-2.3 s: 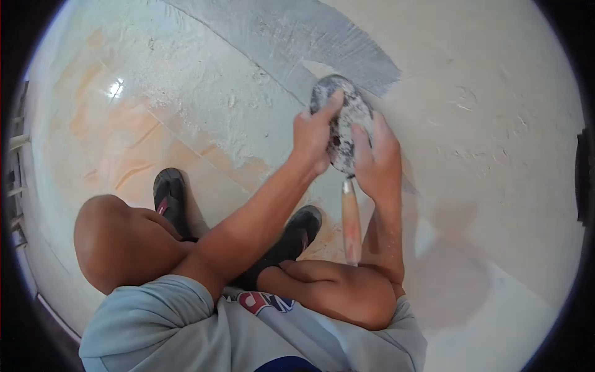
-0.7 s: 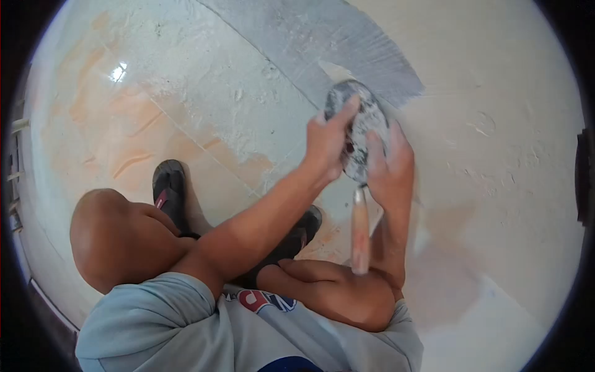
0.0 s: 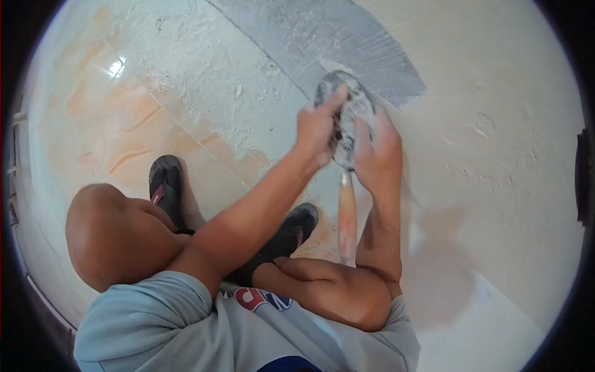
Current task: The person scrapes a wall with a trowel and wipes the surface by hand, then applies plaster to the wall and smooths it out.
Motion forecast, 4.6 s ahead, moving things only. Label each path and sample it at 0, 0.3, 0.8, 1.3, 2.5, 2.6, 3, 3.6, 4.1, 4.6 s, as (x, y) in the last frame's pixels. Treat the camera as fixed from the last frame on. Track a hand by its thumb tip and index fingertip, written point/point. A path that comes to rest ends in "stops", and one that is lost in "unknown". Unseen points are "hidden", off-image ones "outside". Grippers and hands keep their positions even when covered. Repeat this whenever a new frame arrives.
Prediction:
oval metal trowel with wooden handle: (346, 145) (342, 143) (352, 151) (358, 142) (347, 142) (347, 144) (344, 135) (348, 136) (344, 132) (355, 140)
left hand: (345, 89)/(350, 96) (340, 86)/(350, 95) (350, 93)/(354, 99) (342, 86)/(352, 96) (344, 84)/(363, 98) (347, 86)/(364, 101) (345, 78)/(362, 93) (347, 77)/(366, 91) (342, 77)/(362, 90) (347, 82)/(366, 94)
right hand: (363, 119)/(366, 117) (357, 115)/(362, 117) (368, 126)/(369, 124) (373, 190)/(382, 147) (350, 139)/(389, 104) (352, 142)/(386, 114) (348, 136)/(378, 126) (354, 135)/(381, 123) (352, 130)/(378, 120) (363, 137)/(388, 130)

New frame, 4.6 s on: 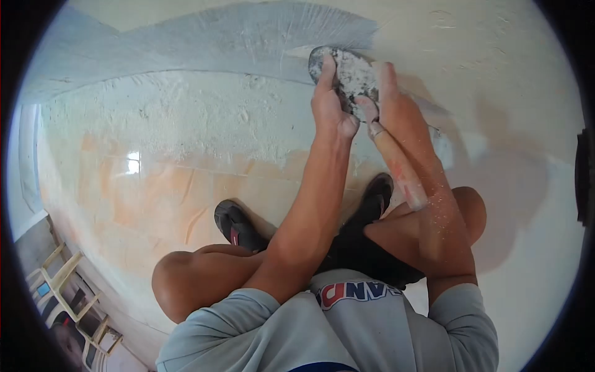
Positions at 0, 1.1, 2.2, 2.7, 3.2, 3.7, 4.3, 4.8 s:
oval metal trowel with wooden handle: (358, 100) (344, 98) (331, 100) (342, 99) (348, 100) (362, 100) (367, 101) (343, 100)
left hand: (319, 58)/(341, 57) (310, 59)/(325, 59) (302, 59)/(324, 64) (307, 57)/(328, 58) (313, 57)/(333, 59) (322, 55)/(343, 56) (325, 56)/(345, 58) (308, 54)/(333, 55)
right hand: (361, 96)/(378, 76) (346, 96)/(361, 72) (333, 99)/(350, 78) (338, 97)/(355, 76) (348, 97)/(366, 80) (356, 97)/(376, 79) (366, 97)/(381, 78) (348, 102)/(364, 78)

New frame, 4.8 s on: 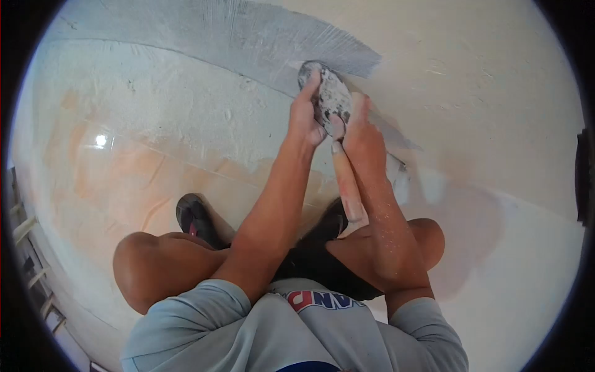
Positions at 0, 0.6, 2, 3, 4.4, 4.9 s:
oval metal trowel with wooden handle: (331, 118) (327, 119) (329, 115) (325, 111) (309, 113) (322, 115)
left hand: (310, 69)/(332, 76) (318, 79)/(322, 81) (314, 77)/(318, 83) (309, 73)/(313, 83) (297, 75)/(306, 84) (307, 74)/(311, 83)
right hand: (335, 120)/(355, 103) (329, 115)/(349, 102) (327, 113)/(348, 99) (324, 110)/(343, 99) (307, 108)/(325, 99) (320, 112)/(339, 99)

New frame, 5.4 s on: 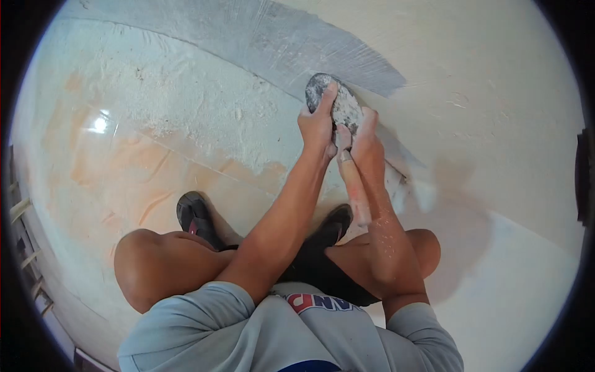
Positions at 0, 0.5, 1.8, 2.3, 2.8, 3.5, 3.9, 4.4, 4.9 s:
oval metal trowel with wooden handle: (340, 127) (325, 124) (335, 129) (335, 129) (333, 128) (406, 200) (395, 228) (372, 236) (364, 228)
left hand: (335, 87)/(334, 92) (323, 83)/(319, 90) (330, 83)/(332, 92) (334, 87)/(334, 94) (329, 84)/(331, 92) (355, 86)/(320, 71) (364, 113)/(330, 81) (362, 78)/(320, 49) (399, 132)/(405, 100)
right hand: (343, 126)/(364, 114) (330, 125)/(350, 115) (334, 127)/(355, 118) (336, 128)/(357, 119) (337, 129)/(354, 121) (409, 203)/(424, 184) (402, 228)/(412, 210) (385, 236)/(388, 204) (367, 224)/(363, 193)

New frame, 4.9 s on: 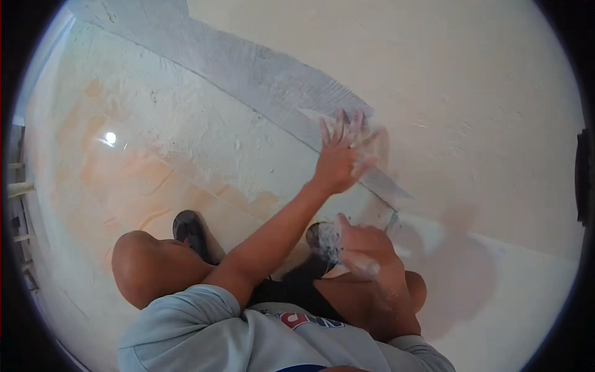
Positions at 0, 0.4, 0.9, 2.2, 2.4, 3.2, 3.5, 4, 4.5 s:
oval metal trowel with wooden handle: (338, 248) (334, 225) (355, 184) (371, 179) (372, 183) (375, 186) (375, 185) (369, 183) (363, 180)
left hand: (373, 158)/(378, 128) (297, 142)/(305, 141) (320, 146)/(336, 154) (367, 148)/(365, 147) (371, 147)/(366, 147) (373, 150)/(369, 148) (370, 149)/(369, 148) (363, 146)/(367, 145) (355, 143)/(361, 143)
right hand: (342, 245)/(339, 216) (338, 225)/(344, 203) (354, 179)/(367, 169) (380, 157)/(381, 150) (382, 159)/(383, 146) (388, 161)/(380, 148) (390, 161)/(383, 148) (388, 161)/(381, 146) (378, 156)/(370, 142)

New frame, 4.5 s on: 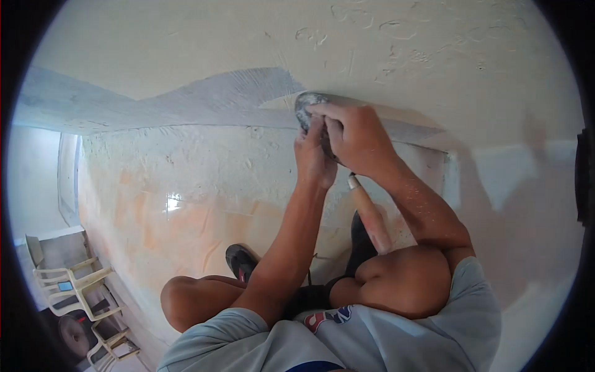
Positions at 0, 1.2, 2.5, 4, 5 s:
oval metal trowel with wooden handle: (337, 149) (351, 148) (349, 145) (346, 146) (333, 145)
left hand: (314, 115)/(326, 110) (324, 114)/(333, 108) (327, 107)/(333, 107) (317, 112)/(325, 109) (310, 112)/(318, 113)
right hand: (328, 117)/(313, 108) (342, 120)/(324, 111) (336, 113)/(322, 106) (326, 113)/(314, 110) (313, 113)/(302, 111)

